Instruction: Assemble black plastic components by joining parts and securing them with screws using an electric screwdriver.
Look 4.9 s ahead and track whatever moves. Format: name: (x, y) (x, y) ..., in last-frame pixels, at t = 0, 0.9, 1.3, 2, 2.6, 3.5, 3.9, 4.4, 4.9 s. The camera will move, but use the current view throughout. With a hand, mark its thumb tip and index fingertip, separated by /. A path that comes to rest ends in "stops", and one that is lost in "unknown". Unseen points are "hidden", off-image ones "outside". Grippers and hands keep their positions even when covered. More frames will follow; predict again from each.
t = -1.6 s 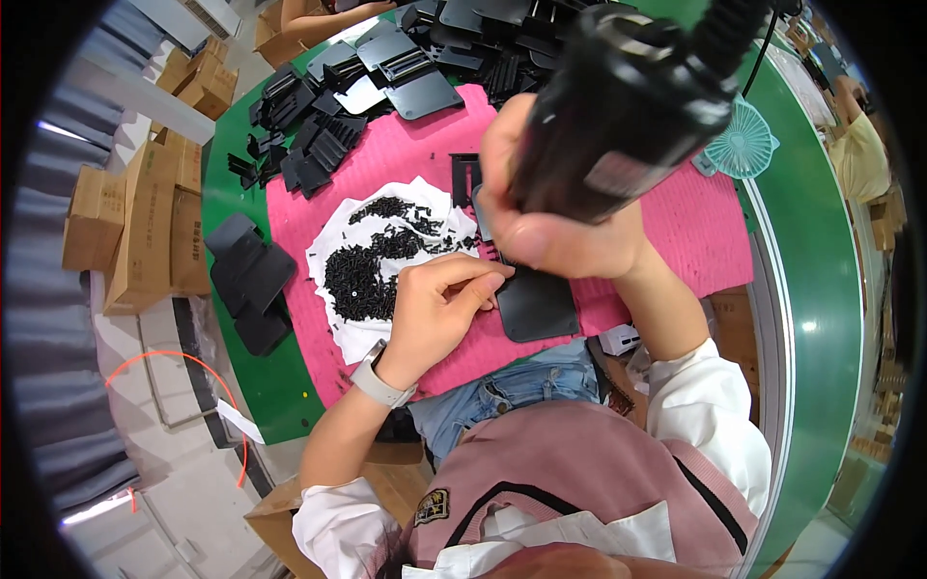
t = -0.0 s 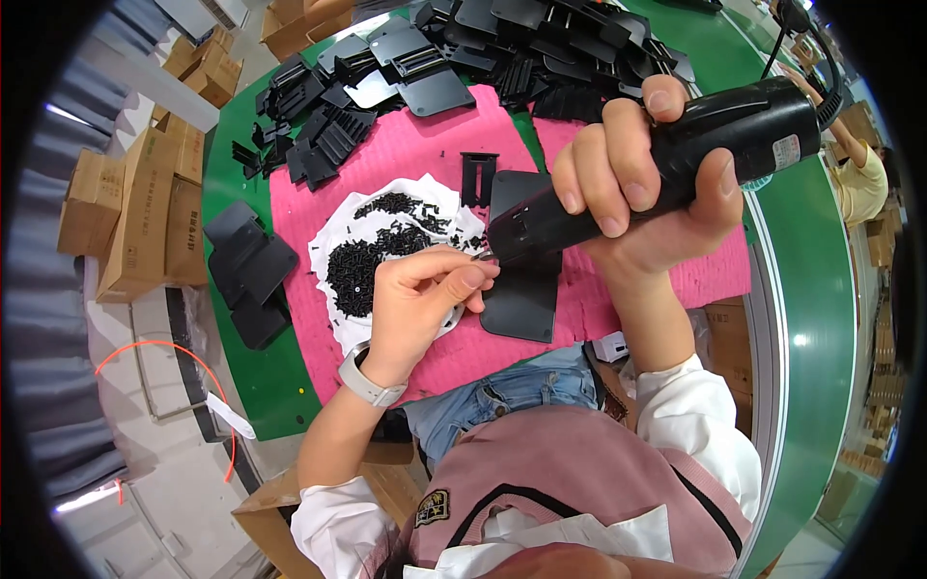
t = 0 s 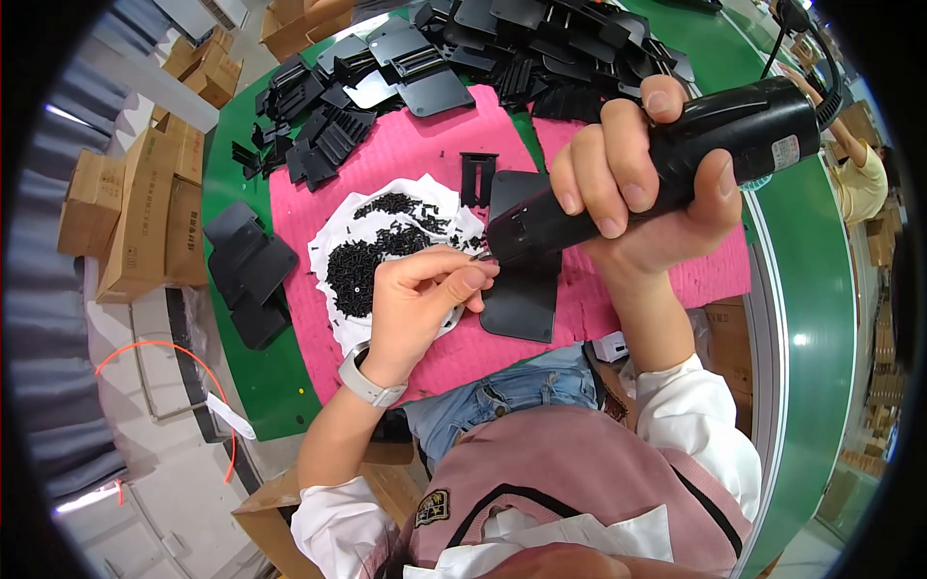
black electric screwdriver: (659, 166) (703, 141) (687, 134) (682, 148) (681, 174) (702, 132) (613, 119) (651, 142) (651, 142)
black plastic plate with bracket: (523, 261) (525, 256) (524, 254) (523, 256) (523, 258) (525, 256) (470, 265) (452, 253) (217, 436)
left hand: (480, 270)/(489, 268) (521, 325)/(492, 233) (508, 296)/(499, 237) (503, 296)/(499, 243) (501, 296)/(498, 246) (495, 289)/(494, 244) (435, 263)/(412, 239) (431, 252)/(424, 225) (193, 443)/(197, 433)
right hand: (748, 175)/(665, 91) (706, 139)/(637, 84) (630, 169)/(591, 116) (592, 222)/(591, 173) (589, 264)/(582, 200) (694, 123)/(639, 53) (589, 132)/(608, 90) (472, 290)/(483, 251) (470, 251)/(432, 206)

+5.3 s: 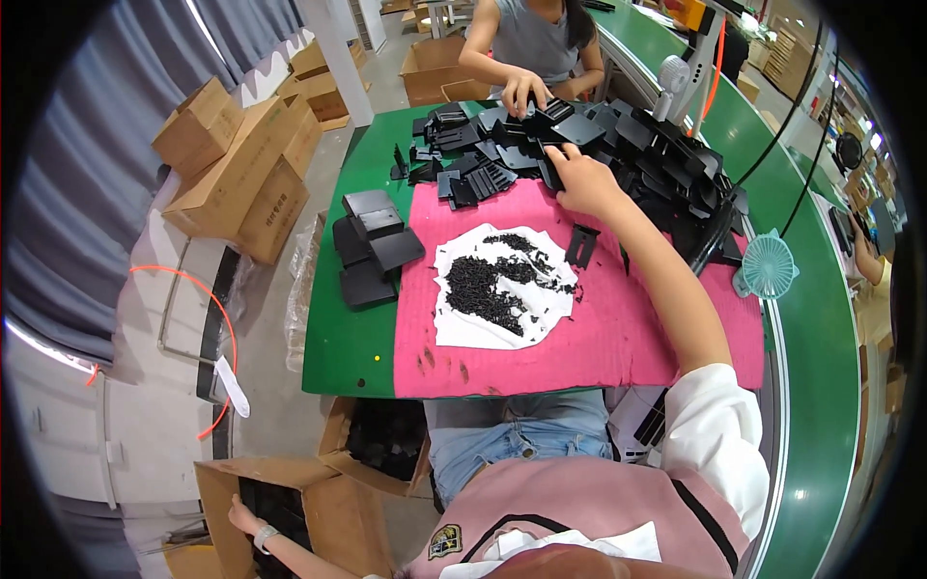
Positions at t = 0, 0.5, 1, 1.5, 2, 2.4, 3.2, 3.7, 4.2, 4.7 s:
black electric screwdriver: (713, 236) (713, 236) (713, 236) (713, 236) (713, 236) (713, 236) (713, 236) (698, 249) (700, 213) (691, 214)
black plastic base plate: (556, 159) (547, 206) (444, 247) (456, 251) (480, 268) (485, 271) (600, 310) stops
small black plastic bracket: hidden hidden hidden (483, 159) (488, 254) (488, 265) (605, 305) stops
left hand: (229, 488)/(233, 489) (389, 287)/(404, 278) (427, 240)/(435, 225) (441, 243)/(451, 231) (459, 261)/(477, 244) (472, 267)/(484, 249) (500, 274)/(495, 266) (485, 250)/(480, 248) (511, 240)/(517, 247) (562, 282)/(564, 288)
right hand: (566, 192)/(554, 146) (583, 257)/(569, 215) (509, 210)/(505, 188) (487, 176)/(490, 151) (517, 277)/(516, 253) (513, 290)/(507, 259) (617, 331)/(620, 310) (687, 239)/(720, 230) (715, 200)/(691, 174) (787, 237)/(695, 150)

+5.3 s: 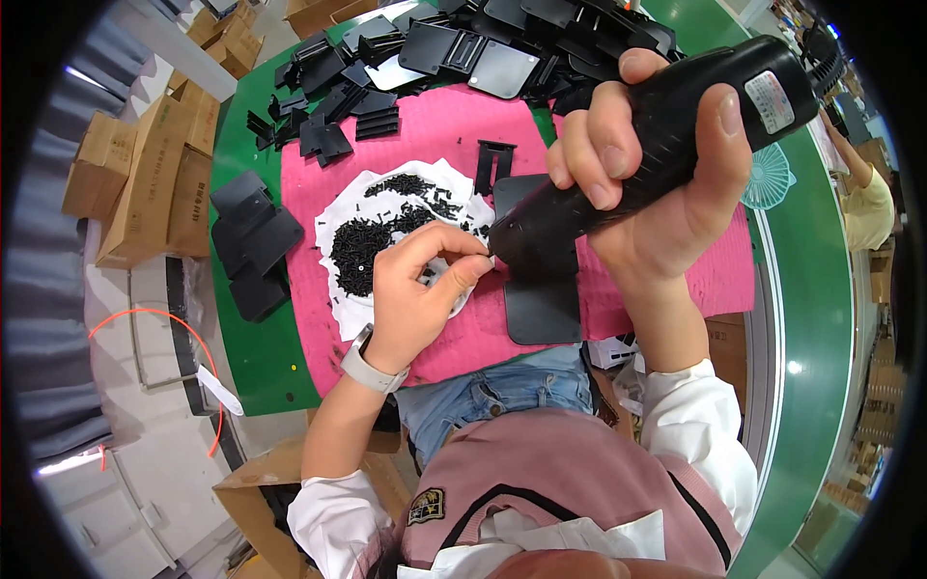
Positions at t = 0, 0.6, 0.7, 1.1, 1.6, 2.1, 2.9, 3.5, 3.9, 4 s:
black electric screwdriver: (652, 152) (681, 162) (689, 155) (674, 175) (642, 175) (681, 171) (728, 191) (729, 199) (726, 201) (722, 193)
left hand: (486, 265)/(477, 257) (510, 266)/(502, 259) (512, 267)/(502, 260) (518, 267)/(501, 268) (521, 271)/(504, 273) (515, 266)/(506, 261) (532, 301)/(515, 260) (526, 291)/(519, 265) stops
right hand: (739, 87)/(608, 48) (705, 224)/(597, 119) (685, 227)/(592, 119) (593, 268)/(561, 175) (567, 267)/(547, 182) (793, 186)/(673, 101) (799, 239)/(708, 151) (717, 269)/(650, 192) (697, 265)/(633, 196) (694, 262)/(631, 197)

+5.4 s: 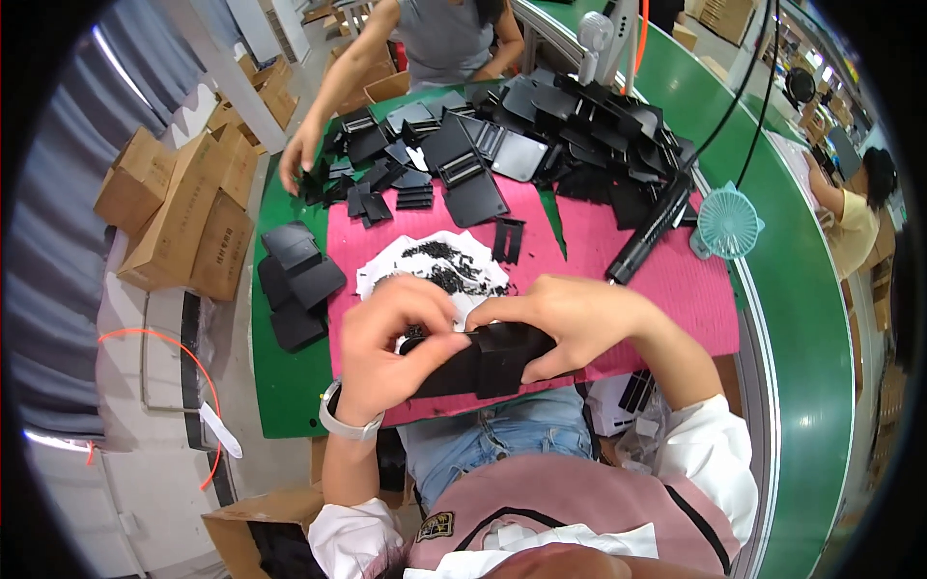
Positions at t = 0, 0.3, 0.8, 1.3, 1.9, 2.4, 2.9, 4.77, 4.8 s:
black electric screwdriver: (650, 229) (650, 229) (650, 229) (650, 229) (650, 229) (650, 229) (650, 229) (632, 218) (633, 218)
black plastic base plate: (478, 362) (430, 328) (207, 486) hidden hidden hidden hidden hidden hidden
small black plastic bracket: (497, 362) (443, 341) (205, 485) hidden hidden hidden hidden hidden hidden
black plastic base plate: (463, 169) (463, 169) (463, 169) (468, 155) (351, 233) (364, 260) (390, 275) (532, 308) (532, 308)
small black plastic bracket: hidden hidden hidden hidden hidden (409, 174) (408, 274) (541, 306) (541, 306)
left hand: (453, 338)/(422, 319) (392, 320)/(399, 293) (178, 482)/(185, 473) (200, 476)/(201, 472) (334, 236)/(342, 210) (351, 253)/(359, 237) (377, 269)/(393, 243) (452, 269)/(456, 261) (455, 270)/(459, 263)
right hand: (536, 380)/(479, 333) (474, 375)/(449, 326) (460, 224)/(462, 182) (475, 164)/(498, 171) (434, 216)/(431, 197) (417, 193)/(401, 168) (422, 300)/(423, 262) (627, 210)/(639, 194) (631, 211)/(634, 193)

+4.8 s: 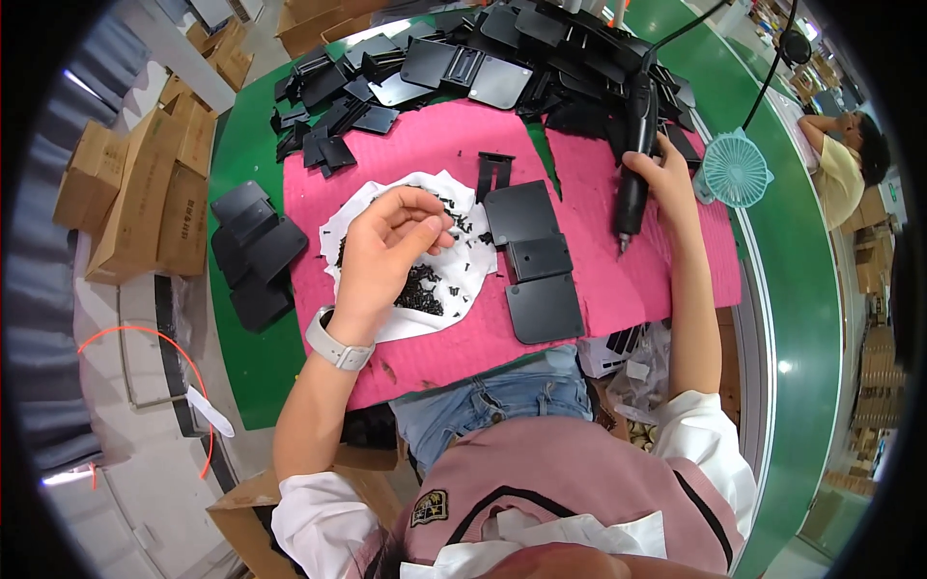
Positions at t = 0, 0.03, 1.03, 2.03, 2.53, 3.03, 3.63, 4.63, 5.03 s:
black electric screwdriver: (636, 159) (639, 159) (664, 194) (678, 161) (667, 161) (643, 170) (690, 171) (674, 181) (712, 172)
left hand: (434, 218)/(438, 209) (437, 219)/(442, 210) (463, 241)/(472, 228) (513, 264)/(501, 238) (517, 261)/(502, 231) (519, 263)/(501, 232) (500, 251)/(496, 218) (504, 268)/(507, 251) (535, 297)/(517, 235)
right hand: (631, 150)/(640, 133) (635, 151)/(636, 132) (762, 281)/(704, 160) (686, 217)/(612, 135) (593, 246)/(578, 170) (558, 272)/(551, 194) (772, 179)/(695, 118) (744, 171)/(673, 124) (765, 171)/(688, 119)

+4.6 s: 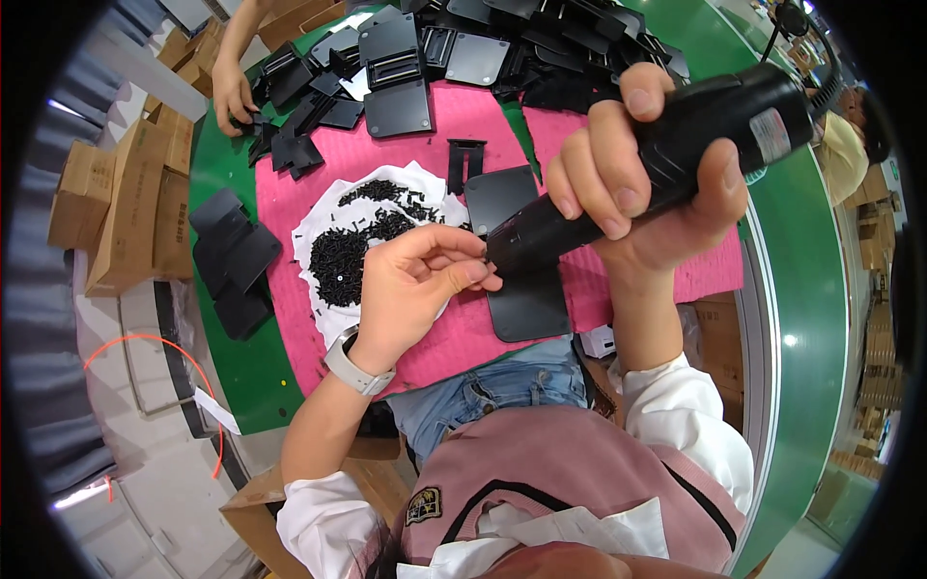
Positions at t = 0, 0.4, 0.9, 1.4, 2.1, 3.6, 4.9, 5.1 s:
black electric screwdriver: (652, 166) (696, 154) (693, 144) (685, 135) (681, 145) (645, 121) stops
black plastic base plate: (517, 256) (517, 253) (517, 253) (517, 254) (520, 250) (164, 392) hidden hidden
small black plastic bracket: (521, 251) (520, 250) (521, 249) (521, 250) (523, 246) (163, 391) hidden hidden
black plastic base plate: (394, 72) (394, 72) (394, 72) (394, 72) (394, 72) (394, 72) (253, 240) (247, 237)
left hand: (478, 263)/(480, 244) (511, 294)/(489, 227) (503, 278)/(490, 232) (503, 277)/(490, 233) (503, 271)/(488, 229) (154, 407)/(158, 393) (256, 205)/(268, 180) (251, 201)/(266, 177)
right hand: (744, 150)/(651, 95) (770, 151)/(671, 88) (648, 199)/(606, 147) (625, 189)/(599, 146) (589, 220)/(575, 163) (447, 203)/(419, 162) (352, 138)/(356, 120) (349, 126)/(354, 107)

